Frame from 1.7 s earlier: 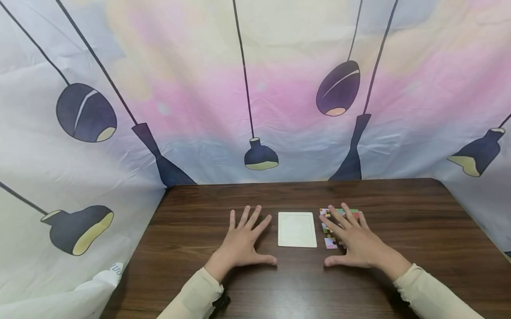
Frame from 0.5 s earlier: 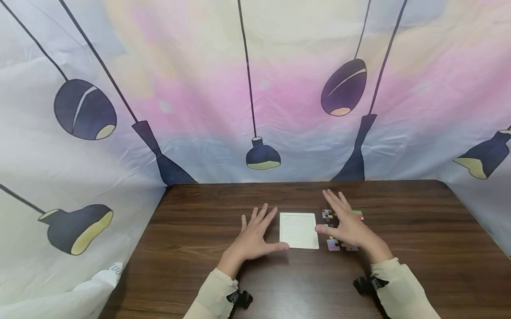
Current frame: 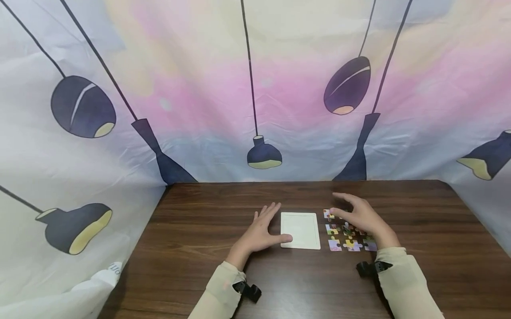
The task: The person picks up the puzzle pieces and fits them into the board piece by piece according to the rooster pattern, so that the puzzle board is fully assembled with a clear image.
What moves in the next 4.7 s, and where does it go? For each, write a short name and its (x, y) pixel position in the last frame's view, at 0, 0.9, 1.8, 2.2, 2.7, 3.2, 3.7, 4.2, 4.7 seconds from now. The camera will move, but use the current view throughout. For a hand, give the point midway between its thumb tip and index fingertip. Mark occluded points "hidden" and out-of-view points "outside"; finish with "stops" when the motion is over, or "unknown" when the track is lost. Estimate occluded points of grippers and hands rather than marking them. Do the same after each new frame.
lilac corner puzzle piece with red dot: (328, 214) (328, 213) (328, 213) (328, 211) (324, 211) (314, 214) (301, 219) (291, 219) (291, 220)
right hand: (326, 203) (324, 214) (324, 213) (324, 211) (320, 212) (310, 214) (295, 219) (286, 221) (287, 221)

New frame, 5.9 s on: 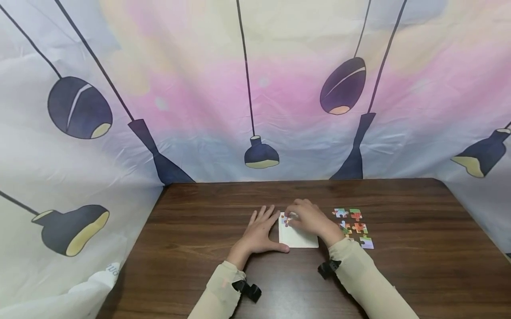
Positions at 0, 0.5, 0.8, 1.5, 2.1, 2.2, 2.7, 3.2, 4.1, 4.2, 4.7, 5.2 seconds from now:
light blue edge puzzle piece: (341, 213) (341, 213) (341, 213) (341, 213) (341, 213) (341, 213) (339, 213) (339, 212) (316, 210) (311, 211) (298, 218) (297, 219)
right hand: (280, 221) (278, 215) (292, 207) (338, 203) (338, 210) (337, 212) (337, 214) (336, 213) (313, 212) (310, 213) (295, 219) (292, 220)

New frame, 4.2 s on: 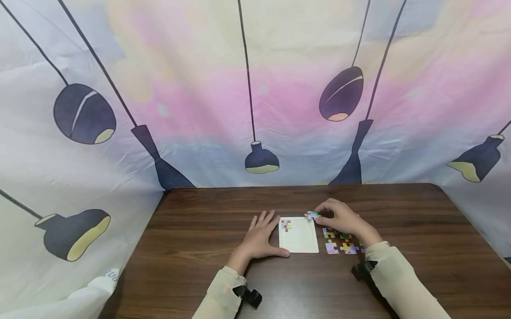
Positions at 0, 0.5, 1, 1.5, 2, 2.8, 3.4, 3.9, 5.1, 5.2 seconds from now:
light blue edge puzzle piece: (311, 215) (298, 222) stops
green and red corner puzzle piece: (355, 219) (355, 219) (355, 219) (355, 219) (355, 219) (355, 219) (355, 219) (355, 219) (337, 218) (334, 217)
right hand: (310, 217) (295, 223) (292, 224) (292, 225) (291, 228) (300, 217) (353, 217) (353, 221) (333, 219) (330, 219)

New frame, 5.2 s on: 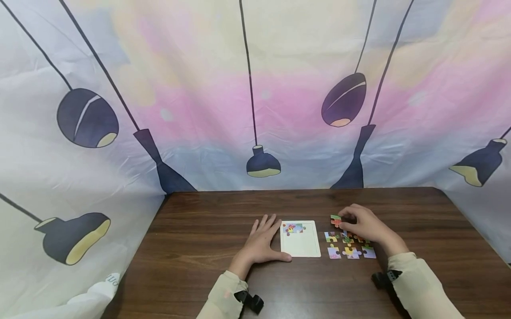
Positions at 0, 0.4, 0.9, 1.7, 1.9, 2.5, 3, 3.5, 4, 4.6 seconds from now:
green and red corner puzzle piece: (336, 221) (321, 222) (309, 227) stops
right hand: (332, 222) (318, 224) (305, 228) (304, 229) (303, 229) (302, 231) (319, 223) (329, 232) (328, 237) (327, 238)

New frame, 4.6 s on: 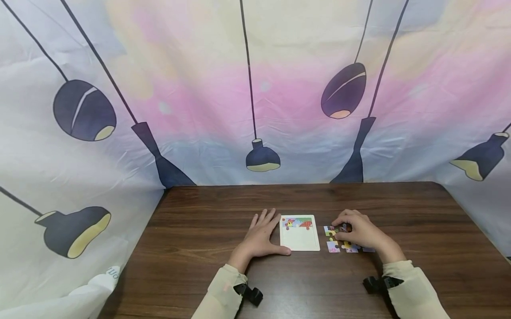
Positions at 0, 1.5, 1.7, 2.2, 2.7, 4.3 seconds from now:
lilac, yellow and green edge puzzle piece: (331, 231) (303, 229) (296, 230) (289, 230) stops
right hand: (326, 233) (300, 229) (294, 230) (285, 231) (284, 232) (307, 211)

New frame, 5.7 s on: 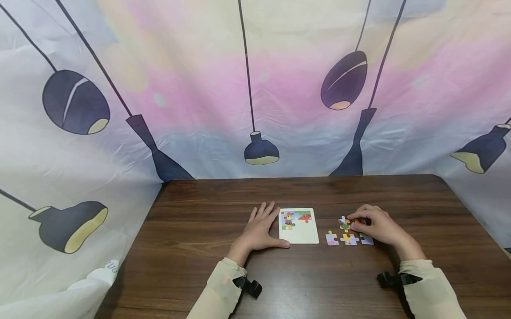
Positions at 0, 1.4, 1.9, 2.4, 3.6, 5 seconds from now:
dark green multicolored puzzle piece: (345, 223) (336, 218) (325, 217) (304, 221) (297, 224) (297, 225)
right hand: (344, 224) (334, 220) (324, 219) (302, 220) (291, 227) (364, 211)

